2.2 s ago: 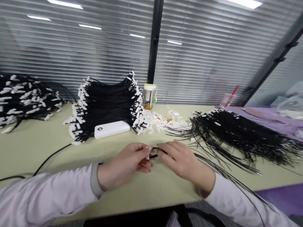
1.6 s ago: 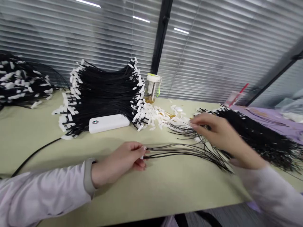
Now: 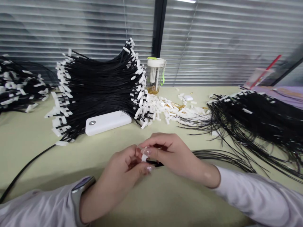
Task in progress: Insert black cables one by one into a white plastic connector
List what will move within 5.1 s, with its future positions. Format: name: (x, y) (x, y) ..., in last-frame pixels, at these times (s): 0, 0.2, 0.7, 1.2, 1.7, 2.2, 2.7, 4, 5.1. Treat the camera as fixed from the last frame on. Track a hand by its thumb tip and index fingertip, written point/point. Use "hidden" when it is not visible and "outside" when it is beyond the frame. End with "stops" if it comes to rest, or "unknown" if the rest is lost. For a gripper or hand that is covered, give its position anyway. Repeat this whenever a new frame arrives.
bundle of black cables with a white end plug: (206, 154) (207, 155) (155, 162) (187, 161) (173, 165) (165, 164) (161, 168) (152, 159) (172, 158)
white plastic connector: (144, 156) (143, 151) (145, 147) (144, 144) (141, 141) stops
left hand: (150, 164)/(147, 163) (147, 157)/(143, 164) (147, 152)/(144, 163) (146, 149)/(145, 161) (144, 147)/(145, 157) (144, 146)/(143, 160) (145, 149)/(143, 162) (143, 145)/(142, 158) (145, 147)/(143, 159)
right hand: (143, 153)/(139, 153) (148, 149)/(141, 145) (155, 156)/(156, 161) (219, 93)/(213, 88) (163, 139)/(161, 141) (160, 141)/(156, 143) (163, 154)/(162, 153) (155, 154)/(154, 157) (198, 107)/(201, 92)

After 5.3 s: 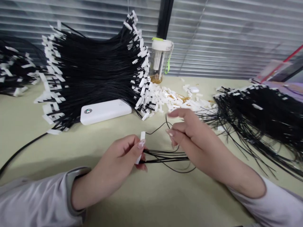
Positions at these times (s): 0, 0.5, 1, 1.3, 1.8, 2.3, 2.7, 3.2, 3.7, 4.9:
bundle of black cables with a white end plug: (170, 158) (165, 160) (161, 161) (162, 166) (167, 158) (163, 151) (158, 152) (163, 149) (172, 151) (163, 159)
white plastic connector: (143, 136) (144, 138) (144, 139) (143, 141) (139, 135) (133, 129) (138, 134) (136, 131) (137, 133) (139, 135)
left hand: (146, 142)/(144, 155) (148, 143)/(145, 158) (147, 144)/(144, 160) (147, 147)/(144, 164) (143, 139)/(143, 154) (137, 134)/(140, 143) (144, 139)/(144, 150) (142, 137)/(143, 148) (143, 138)/(144, 148) (142, 138)/(143, 151)
right hand: (171, 134)/(167, 119) (163, 140)/(158, 144) (164, 140)/(157, 139) (162, 144)/(154, 143) (170, 126)/(167, 124) (182, 145)/(190, 153) (161, 148)/(167, 157) (182, 143)/(182, 151) (196, 117)/(189, 95) (163, 137)/(157, 137)

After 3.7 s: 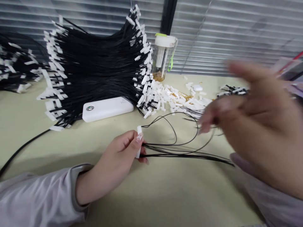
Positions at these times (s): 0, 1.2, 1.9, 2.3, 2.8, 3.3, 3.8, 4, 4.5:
bundle of black cables with a white end plug: (175, 150) (165, 157) (162, 164) (169, 141) (151, 148) (152, 149) (166, 143) (169, 144) (166, 148)
white plastic connector: (139, 131) (141, 133) (143, 138) (131, 126) (139, 131) (139, 131) (135, 129) (136, 128) (139, 129)
left hand: (145, 136)/(145, 147) (144, 136)/(144, 149) (149, 144)/(146, 158) (135, 130)/(139, 139) (145, 138)/(145, 150) (145, 137)/(143, 151) (141, 133)/(143, 144) (142, 134)/(144, 143) (144, 135)/(147, 147)
right hand: (201, 115)/(194, 92) (165, 135)/(159, 135) (161, 135)/(157, 137) (193, 123)/(191, 124) (159, 150)/(161, 156) (165, 149)/(163, 153) (186, 123)/(185, 126) (249, 84)/(234, 76) (170, 130)/(162, 123)

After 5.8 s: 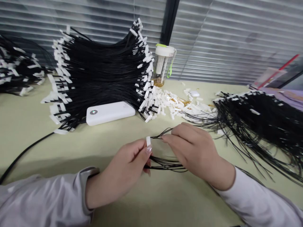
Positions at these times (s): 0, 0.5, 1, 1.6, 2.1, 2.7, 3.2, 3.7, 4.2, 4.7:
bundle of black cables with a white end plug: (167, 164) (166, 169) (170, 143) (157, 150) (177, 152) (173, 160) (166, 161) (169, 160) (168, 162) (166, 163)
white plastic connector: (148, 141) (149, 143) (137, 129) (142, 134) (146, 137) (149, 138) stops
left hand: (153, 146)/(151, 160) (153, 148)/(150, 164) (143, 134)/(145, 144) (149, 139)/(149, 151) (152, 142)/(152, 154) (149, 140)/(150, 155) (152, 144)/(151, 158) (149, 140)/(150, 154) (150, 142)/(151, 154) (151, 143)/(150, 157)
right hand: (169, 141)/(164, 142) (168, 147)/(164, 147) (189, 146)/(201, 154) (167, 147)/(167, 154) (248, 90)/(238, 86) (175, 133)/(173, 136) (163, 143)/(159, 144) (170, 137)/(167, 138) (166, 139)/(161, 138) (166, 139)/(163, 142)

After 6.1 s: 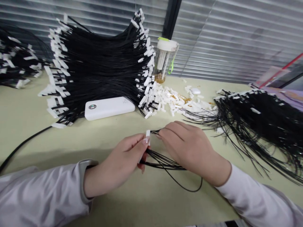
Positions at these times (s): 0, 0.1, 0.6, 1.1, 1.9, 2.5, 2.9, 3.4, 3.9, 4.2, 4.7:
bundle of black cables with a white end plug: (164, 161) (164, 161) (164, 161) (166, 162) (158, 148) (169, 140) (174, 149) (168, 154) (167, 157) (166, 160) (163, 162)
white plastic connector: (148, 134) (147, 134) (148, 134) (149, 135) (143, 129) (139, 127) (144, 131) (146, 133) (147, 135) stops
left hand: (150, 137)/(150, 151) (150, 137)/(150, 151) (151, 139)/(150, 153) (152, 142)/(151, 156) (149, 132)/(148, 146) (145, 131)/(146, 142) (149, 135)/(149, 147) (151, 138)/(150, 151) (151, 140)/(151, 152) (151, 142)/(149, 156) (152, 143)/(149, 157)
right hand: (164, 139)/(162, 138) (165, 139)/(163, 139) (162, 138)/(162, 138) (164, 137)/(163, 138) (170, 157)/(172, 162) (200, 126)/(200, 128) (228, 103)/(226, 80) (171, 131)/(173, 140) (168, 134)/(167, 140) (165, 135)/(160, 137) (164, 138)/(158, 140)

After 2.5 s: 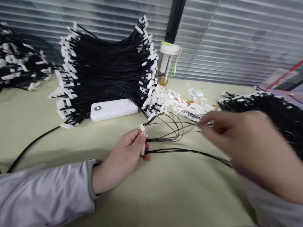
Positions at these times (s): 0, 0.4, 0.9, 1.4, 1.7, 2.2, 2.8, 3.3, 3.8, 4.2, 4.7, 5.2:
bundle of black cables with a white end plug: (171, 141) (176, 150) (170, 155) (169, 158) (168, 161) (166, 163) (156, 145) (157, 148) stops
white plastic connector: (142, 128) (146, 132) (149, 134) (149, 136) (149, 138) (149, 138) (146, 131) (145, 131) (147, 134) (147, 135) (147, 135) (149, 137)
left hand: (148, 132)/(148, 143) (152, 137)/(151, 148) (153, 139)/(152, 152) (154, 141)/(153, 153) (154, 143)/(151, 157) (154, 144)/(152, 157) (151, 135)/(148, 149) (148, 138)/(149, 148) (150, 141)/(149, 150) (150, 142)/(149, 152) (150, 141)/(149, 152) (150, 143)/(148, 155)
right hand: (202, 128)/(202, 130) (229, 105)/(227, 83) (173, 133)/(175, 142) (170, 135)/(169, 142) (167, 137)/(163, 138) (167, 140)/(160, 141) (160, 157)/(160, 161) (155, 154)/(162, 169) (153, 158)/(156, 173) (152, 156)/(153, 171) (152, 154)/(155, 171) (151, 156)/(155, 173)

